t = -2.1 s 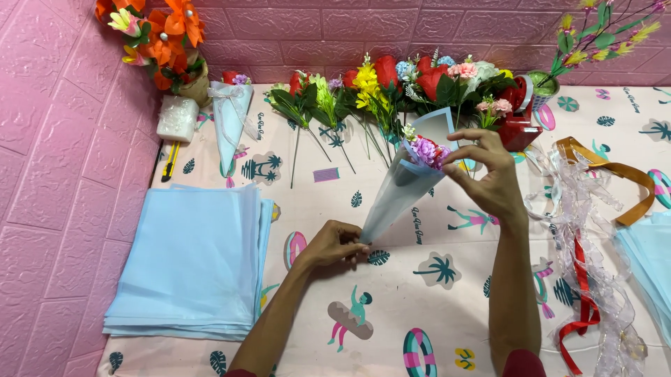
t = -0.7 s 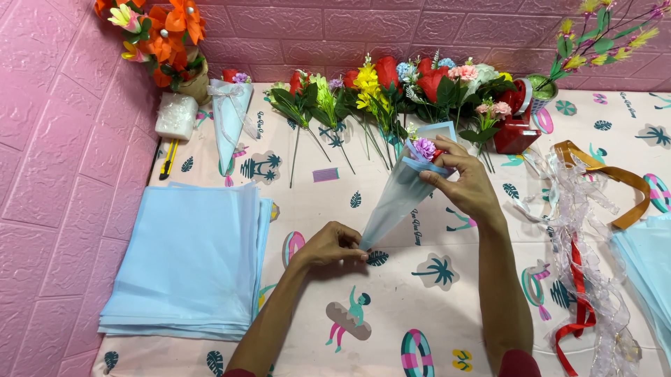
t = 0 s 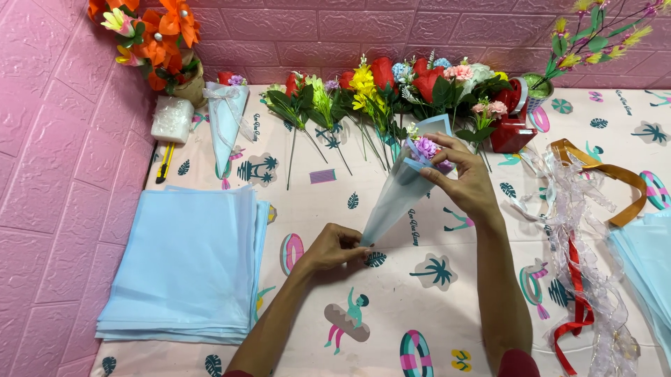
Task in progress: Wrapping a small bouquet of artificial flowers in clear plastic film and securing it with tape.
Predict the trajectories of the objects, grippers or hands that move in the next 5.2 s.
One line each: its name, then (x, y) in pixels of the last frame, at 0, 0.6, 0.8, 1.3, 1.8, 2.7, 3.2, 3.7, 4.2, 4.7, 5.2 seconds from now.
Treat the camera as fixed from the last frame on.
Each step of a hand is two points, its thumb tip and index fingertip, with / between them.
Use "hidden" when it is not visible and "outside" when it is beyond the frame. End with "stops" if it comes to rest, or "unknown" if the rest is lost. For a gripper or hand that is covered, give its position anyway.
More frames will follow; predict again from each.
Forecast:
small flower bouquet in light blue cone wrap: (405, 183) (402, 181) (405, 188) (407, 185) (402, 188) (424, 199) (408, 179) (412, 177) (415, 171) (422, 172) (421, 181)
left hand: (370, 252)/(370, 250) (366, 259)/(368, 254) (365, 261)/(368, 256) (364, 258)/(368, 256) (346, 256)/(349, 259) (365, 256)/(369, 255) (372, 251)/(373, 248) (369, 242)/(369, 234) (368, 236)/(368, 227) (375, 235)/(376, 228) (380, 245)/(380, 239)
right hand: (421, 167)/(427, 168) (436, 157)/(435, 155) (433, 171)/(440, 171) (435, 161)/(436, 174) (452, 166)/(459, 166) (486, 135)/(488, 121) (430, 177)/(432, 160) (434, 177)/(442, 169) (433, 168)/(436, 166) (439, 160)/(439, 159) (440, 148)/(434, 168)

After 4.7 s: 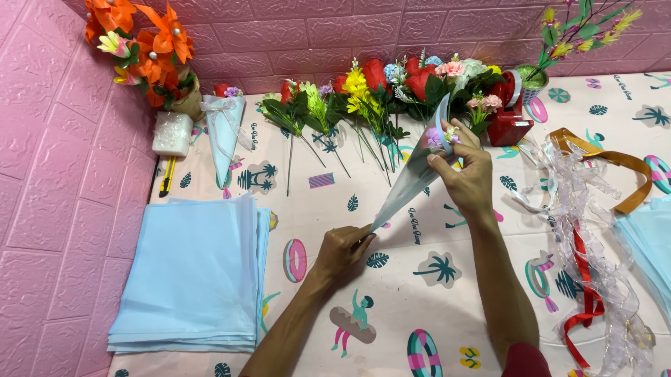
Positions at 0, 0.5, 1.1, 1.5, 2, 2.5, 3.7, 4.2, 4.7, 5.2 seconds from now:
small flower bouquet in light blue cone wrap: (415, 171) (414, 179) (410, 184) (407, 186) (397, 167) (407, 177) (373, 210) (364, 207) stops
left hand: (373, 235)/(374, 229) (379, 245)/(379, 240) (369, 241)/(375, 241) (359, 233)/(366, 232) (358, 229)/(367, 229) (380, 254)/(378, 253) (383, 270)/(352, 214) (378, 267)/(348, 204) (364, 231)/(342, 190) (334, 205)/(333, 194)
right hand: (430, 157)/(430, 157) (429, 145)/(425, 166) (420, 164)/(433, 163) (417, 179)/(417, 172) (439, 150)/(443, 139) (431, 154)/(435, 159) (375, 172)/(376, 164) (370, 165)/(375, 165) (412, 193)/(414, 191) (601, 168)/(602, 167)

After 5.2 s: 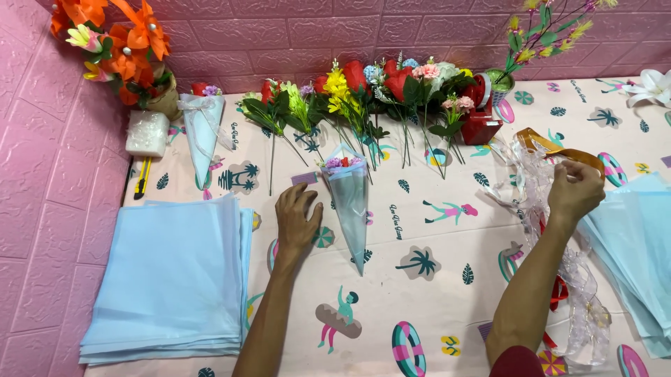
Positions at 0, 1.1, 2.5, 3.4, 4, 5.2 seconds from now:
sheer white ribbon: (556, 173) (629, 166) (352, 198) (344, 203) (339, 209) (362, 200)
left hand: (319, 204)/(317, 194) (320, 207)/(319, 197) (277, 194)/(282, 190) (314, 204)/(311, 197) (253, 191)/(254, 183) (352, 202)/(355, 210)
right hand: (563, 164)/(563, 163) outside (425, 191)/(427, 203) (352, 188)/(341, 169) (357, 212)/(359, 212) (384, 197)/(381, 200)

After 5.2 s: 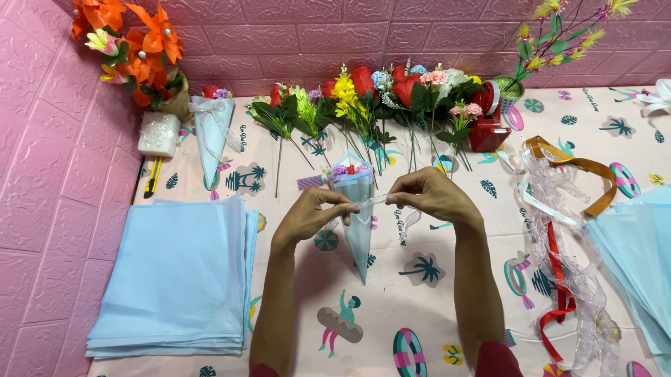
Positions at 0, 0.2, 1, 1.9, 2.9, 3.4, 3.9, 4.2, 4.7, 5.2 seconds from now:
sheer white ribbon: (367, 204) (365, 209) (366, 195) (362, 187) (354, 188) (351, 188) (359, 190) (360, 191) (364, 183) (358, 191)
left hand: (356, 206)/(359, 214) (350, 197)/(354, 209) (339, 172)/(345, 183) (357, 178)/(366, 169) (339, 168)/(335, 158) (340, 166)/(344, 156) (358, 182)/(360, 177) (360, 191)/(365, 191) (357, 178)/(351, 174) (359, 186)/(351, 175)
right hand: (389, 201)/(386, 204) (385, 221)/(382, 223) (379, 201)/(377, 205) (371, 181)/(364, 179) (363, 165)/(362, 159) (348, 183)/(345, 177) (359, 188)/(364, 173) (363, 187)/(361, 182) (372, 169)/(372, 167) (359, 182)/(361, 180)

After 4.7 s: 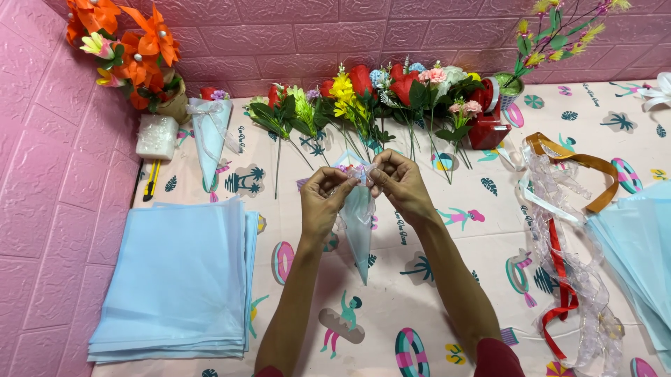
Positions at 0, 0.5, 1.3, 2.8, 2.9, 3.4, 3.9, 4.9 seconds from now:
left hand: (355, 179)/(348, 175) (357, 187)/(349, 176) (348, 175)/(349, 173) (349, 180)/(352, 177) (354, 184)/(355, 180) (361, 184)/(364, 183) (356, 181)/(358, 178) (354, 183)/(353, 180)
right hand: (370, 169)/(370, 167) (357, 183)/(359, 181) (355, 180)/(349, 173) (355, 181)/(363, 180) (356, 183)/(368, 178) (366, 185)/(359, 175) (362, 178)/(355, 173) (357, 188)/(359, 167)

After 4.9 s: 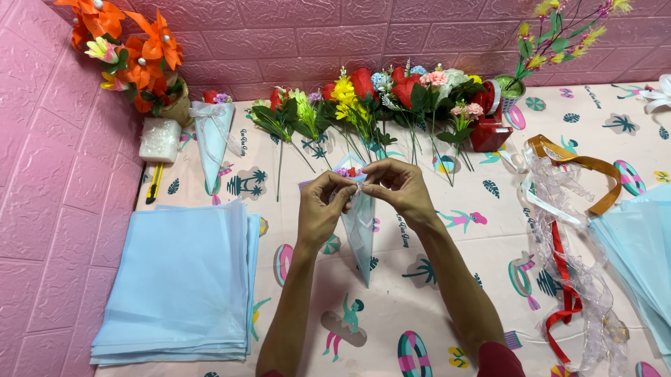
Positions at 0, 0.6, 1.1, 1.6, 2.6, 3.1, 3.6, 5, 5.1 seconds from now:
sheer white ribbon: (360, 188) (355, 185) (356, 186) (356, 188) (364, 187) (358, 188) (365, 185) (374, 193) (376, 194)
left hand: (356, 186)/(355, 183) (336, 174)/(335, 178) (338, 174)/(338, 178) (340, 174)/(336, 166) (374, 192)/(369, 185) (373, 198)/(369, 190) (356, 182)/(357, 183) (363, 179)/(360, 185) (364, 179)/(363, 187)
right hand: (359, 191)/(361, 170) (376, 191)/(371, 188) (376, 194)/(347, 176) (379, 184)/(370, 181) (363, 184)/(363, 184) (366, 178)/(365, 165) (368, 188)/(366, 184) (370, 203)/(370, 202) (373, 201)/(373, 201)

